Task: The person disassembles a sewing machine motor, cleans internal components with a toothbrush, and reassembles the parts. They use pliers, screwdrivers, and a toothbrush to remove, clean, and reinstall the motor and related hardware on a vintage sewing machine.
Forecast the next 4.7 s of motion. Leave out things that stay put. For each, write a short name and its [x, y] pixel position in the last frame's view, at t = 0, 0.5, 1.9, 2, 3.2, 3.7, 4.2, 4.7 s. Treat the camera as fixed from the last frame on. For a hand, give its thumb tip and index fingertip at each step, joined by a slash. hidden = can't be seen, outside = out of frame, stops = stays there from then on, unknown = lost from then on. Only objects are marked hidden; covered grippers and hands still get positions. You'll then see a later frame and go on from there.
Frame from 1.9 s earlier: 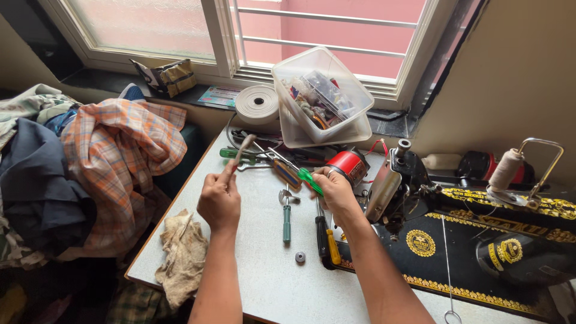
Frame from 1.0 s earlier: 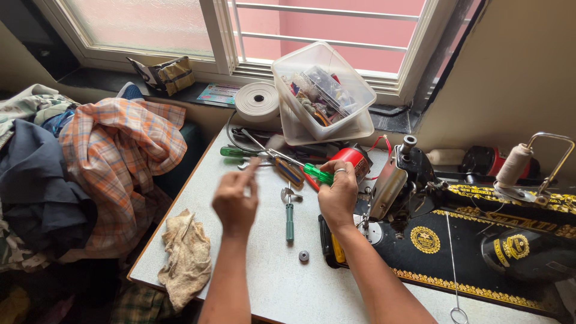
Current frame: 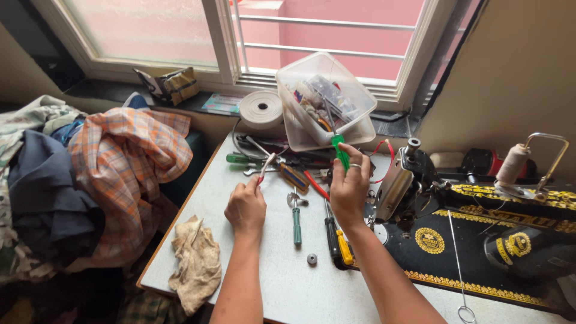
red and white toothbrush: [262, 176] [261, 175] [261, 176] [262, 175] [283, 207] [259, 214] [288, 215] [302, 249]
bright green screwdriver: [337, 140] [307, 106] [318, 114] stops
teal-handled screwdriver: [296, 221] [296, 221] [296, 221] [296, 221] [305, 199] [308, 204] [308, 196] [311, 138]
left hand: [257, 188]/[256, 178] [257, 187]/[257, 179] [257, 186]/[257, 179] [258, 187]/[257, 179] [272, 217]/[272, 213] [251, 224]/[248, 220] [280, 217]/[267, 210] [311, 127]/[307, 142]
right hand: [336, 158]/[340, 147] [307, 112]/[307, 107] [293, 107]/[300, 108] [287, 165]/[299, 160] [315, 205]/[314, 195] [328, 206]/[318, 201] [309, 202]/[313, 190] [307, 201]/[318, 183]

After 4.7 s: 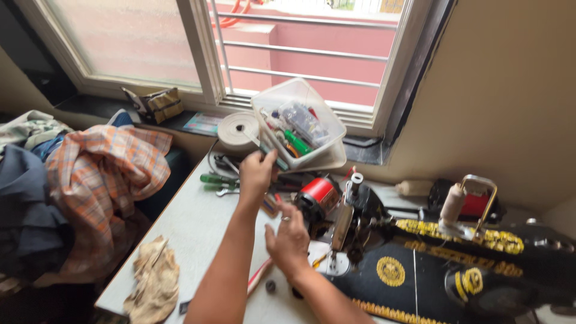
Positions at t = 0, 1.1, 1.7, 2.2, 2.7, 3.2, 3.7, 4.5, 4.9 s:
red and white toothbrush: [258, 274] [258, 274] [258, 274] [258, 274] [258, 274] [258, 274] [268, 264] [238, 252] [251, 261]
clear plastic tub: [299, 122] [299, 122] [317, 119] [321, 127] stops
left hand: [274, 151]/[272, 165] [285, 158]/[266, 136] [341, 151]/[341, 139] [344, 163]/[353, 147] [314, 175]/[332, 142] [313, 167]/[336, 133] [259, 276]/[255, 263] [239, 269]/[232, 257] [244, 283]/[245, 264]
right hand: [267, 225]/[278, 207] [265, 234]/[270, 228] [264, 233]/[271, 219] [262, 230]/[270, 217] [264, 236]/[272, 224] [267, 234]/[272, 227] [279, 219]/[270, 213] [284, 265]/[278, 251] [278, 256]/[280, 244]

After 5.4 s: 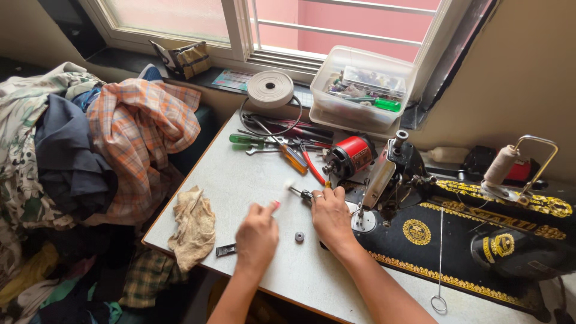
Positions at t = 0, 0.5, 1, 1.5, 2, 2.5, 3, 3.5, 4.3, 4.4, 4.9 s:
red and white toothbrush: [276, 203] [278, 199] [291, 205] [267, 154] [280, 159] [280, 158] [276, 157] [275, 157] [297, 162] [305, 169] [303, 164]
black-handled screwdriver: [306, 195] [307, 194] [308, 192] [313, 181] [369, 86] [355, 93] [359, 92] stops
small round metal bobbin: [299, 238] [299, 238] [299, 238] [299, 238] [299, 238] [299, 238] [299, 238] [301, 220] [331, 154] [330, 155] [323, 157]
left hand: [272, 218]/[272, 204] [274, 219]/[275, 207] [282, 222]/[284, 211] [272, 168]/[266, 159] [279, 174]/[273, 163] [280, 173]/[274, 162] [275, 171]/[271, 161] [272, 171]/[270, 162] [291, 173]/[291, 169] [294, 174]/[294, 171] [296, 173]/[295, 166]
right hand: [312, 200]/[315, 194] [318, 199]/[314, 187] [321, 198]/[314, 189] [327, 198]/[322, 182] [399, 89]/[401, 89] [363, 93]/[370, 77] [330, 202]/[307, 197] [301, 224]/[296, 218] [334, 156]/[336, 150] [333, 155]/[335, 150] [319, 159]/[331, 146]

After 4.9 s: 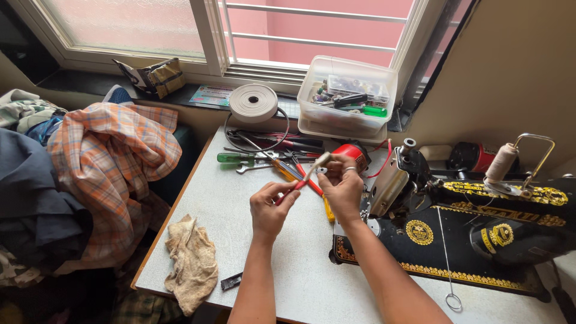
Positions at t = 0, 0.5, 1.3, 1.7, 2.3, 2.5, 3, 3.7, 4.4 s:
red and white toothbrush: [303, 180] [292, 179] [276, 179] [272, 178] [261, 202] [281, 204] [270, 196] [271, 189] [301, 173]
yellow-handled screwdriver: [328, 208] [328, 208] [328, 208] [325, 205] [322, 201] [319, 198] [325, 203] [327, 204] [337, 97]
left hand: [298, 191]/[297, 184] [288, 191]/[285, 186] [273, 188]/[269, 185] [270, 191]/[268, 189] [255, 218]/[252, 210] [275, 222]/[276, 210] [264, 212]/[263, 201] [266, 207]/[266, 194] [296, 191]/[294, 176]
right hand: [320, 173]/[331, 159] [324, 171]/[344, 159] [288, 177]/[290, 174] [326, 209]/[329, 191] [327, 203]/[319, 200] [328, 198]/[322, 205] [336, 197]/[324, 204] [336, 199]/[322, 206] [334, 90]/[330, 95]

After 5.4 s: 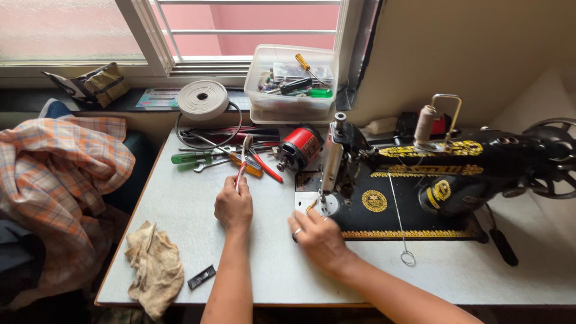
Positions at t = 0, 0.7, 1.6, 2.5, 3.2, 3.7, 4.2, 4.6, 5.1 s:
red and white toothbrush: [242, 166] [228, 171] [230, 162] [245, 170] [245, 169] [247, 170] stops
thin wire rod with loop: [399, 217] [399, 217] [399, 217] [398, 202] [403, 195] [373, 215] [395, 227] [320, 122] [280, 67]
left hand: [242, 179]/[239, 181] [233, 180]/[228, 178] [233, 175]/[228, 174] [243, 184]/[239, 182] [242, 184]/[238, 182] [246, 184]/[241, 180] [249, 186]/[244, 184] stops
right hand: [304, 222]/[293, 216] [238, 138]/[239, 135] [244, 88]/[244, 87] [404, 234]/[411, 232] [415, 222]/[416, 217] [418, 236]/[407, 223] [451, 242]/[450, 238] [341, 71]/[330, 62] [314, 79]/[303, 74]

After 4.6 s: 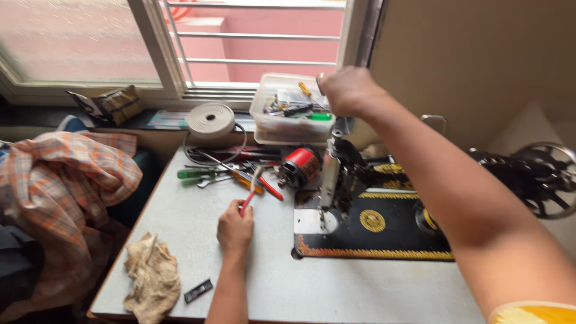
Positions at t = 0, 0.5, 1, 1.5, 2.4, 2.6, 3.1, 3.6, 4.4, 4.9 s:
red and white toothbrush: [250, 193] [252, 190] [249, 189] [226, 184] [287, 155] [286, 157] [256, 163] [322, 164] [338, 142] [337, 141]
thin wire rod with loop: [318, 146] [286, 96] [287, 91] stops
black and gold sewing machine: [409, 184] [409, 184] [409, 184] [409, 184] [409, 191] [408, 190] [411, 164] [404, 139] [401, 127] [400, 126]
left hand: [248, 207]/[244, 204] [250, 204]/[246, 202] [247, 200]/[243, 199] [230, 197]/[231, 198] [299, 186]/[283, 157] [296, 185]/[284, 156] [269, 179]/[255, 167] [315, 179]/[319, 171] [332, 153]/[330, 146] [331, 151]/[328, 145]
right hand: [339, 101]/[329, 93] [316, 107]/[306, 103] [308, 79]/[308, 77] [401, 193]/[428, 174] [409, 168]/[425, 161] [411, 169]/[425, 160] [412, 155]/[422, 137] [415, 116]/[410, 110] [395, 127]/[399, 102] [395, 140]/[399, 104]

